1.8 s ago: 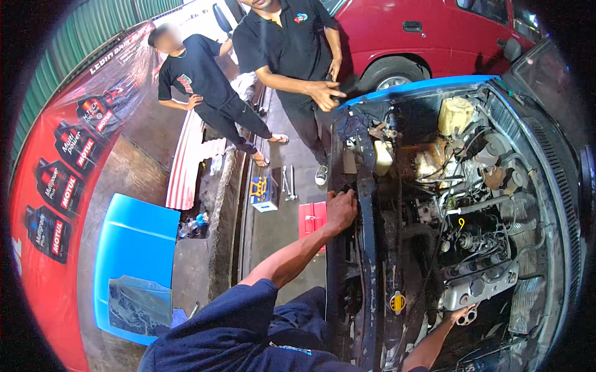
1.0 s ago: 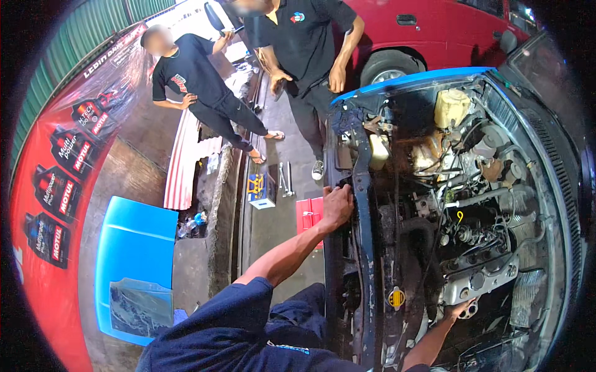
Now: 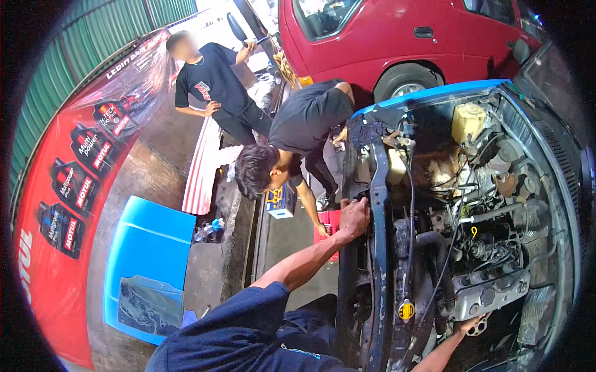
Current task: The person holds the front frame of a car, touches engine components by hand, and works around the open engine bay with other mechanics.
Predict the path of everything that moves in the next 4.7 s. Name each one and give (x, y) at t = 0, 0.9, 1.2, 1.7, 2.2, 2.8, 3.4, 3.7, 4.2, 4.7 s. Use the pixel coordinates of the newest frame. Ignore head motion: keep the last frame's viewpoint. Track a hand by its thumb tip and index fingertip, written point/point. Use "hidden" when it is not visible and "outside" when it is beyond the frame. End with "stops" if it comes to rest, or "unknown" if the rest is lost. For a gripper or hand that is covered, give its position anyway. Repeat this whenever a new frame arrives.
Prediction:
left hand: (369, 207)/(365, 205) (365, 207)/(363, 205) (367, 205)/(365, 203) (371, 208)/(370, 208) (364, 200)/(363, 196) (361, 198)/(358, 196) (354, 204)/(353, 206) (369, 205)/(367, 206) stops

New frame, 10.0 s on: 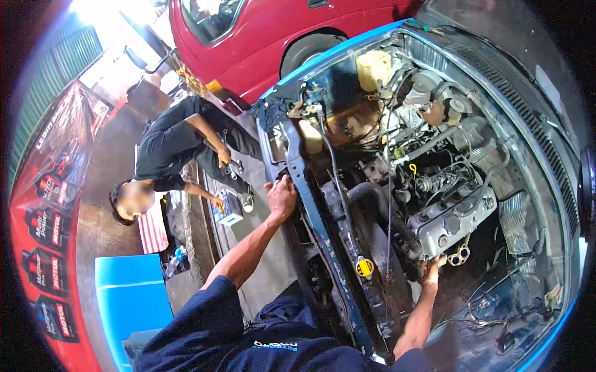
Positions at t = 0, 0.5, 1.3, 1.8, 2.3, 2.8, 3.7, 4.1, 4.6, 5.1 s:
right hand: (442, 255)/(430, 252) (444, 254)/(428, 254) (419, 275)/(428, 259) (425, 272)/(434, 262) (428, 263)/(432, 255) (426, 265)/(434, 259) (443, 252)/(428, 246) (444, 253)/(430, 246) (443, 253)/(431, 245) (438, 253)/(430, 248)

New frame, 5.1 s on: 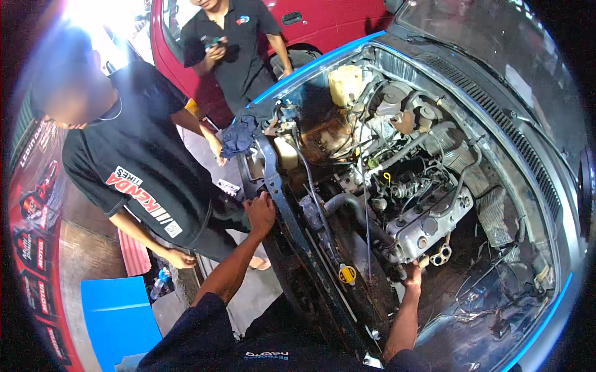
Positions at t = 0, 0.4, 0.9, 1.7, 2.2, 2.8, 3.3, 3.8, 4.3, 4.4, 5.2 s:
right hand: (412, 255)/(403, 251) (413, 254)/(411, 251) (415, 252)/(412, 246) (424, 248)/(415, 237) (425, 250)/(418, 244) (423, 249)/(417, 246) (424, 249)/(418, 244) (422, 247)/(415, 245) (424, 247)/(414, 240) stops

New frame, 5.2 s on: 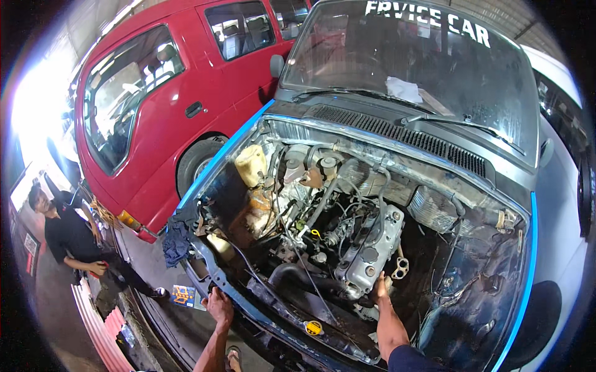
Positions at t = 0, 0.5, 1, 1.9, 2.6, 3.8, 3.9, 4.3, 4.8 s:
left hand: (221, 290)/(221, 291) (223, 290)/(221, 290) (227, 287)/(225, 288) (234, 279)/(233, 275) (225, 280)/(224, 278) (225, 281)/(224, 280) (226, 277)/(225, 276) (264, 260)/(260, 253) (282, 255)/(277, 247)
right hand: (384, 268)/(374, 269) (384, 267)/(369, 270) (388, 268)/(379, 270) (430, 263)/(423, 264) (424, 289)/(401, 279) (398, 331)/(403, 329) (402, 339)/(409, 332) (422, 364)/(425, 362) (424, 359)/(429, 359)

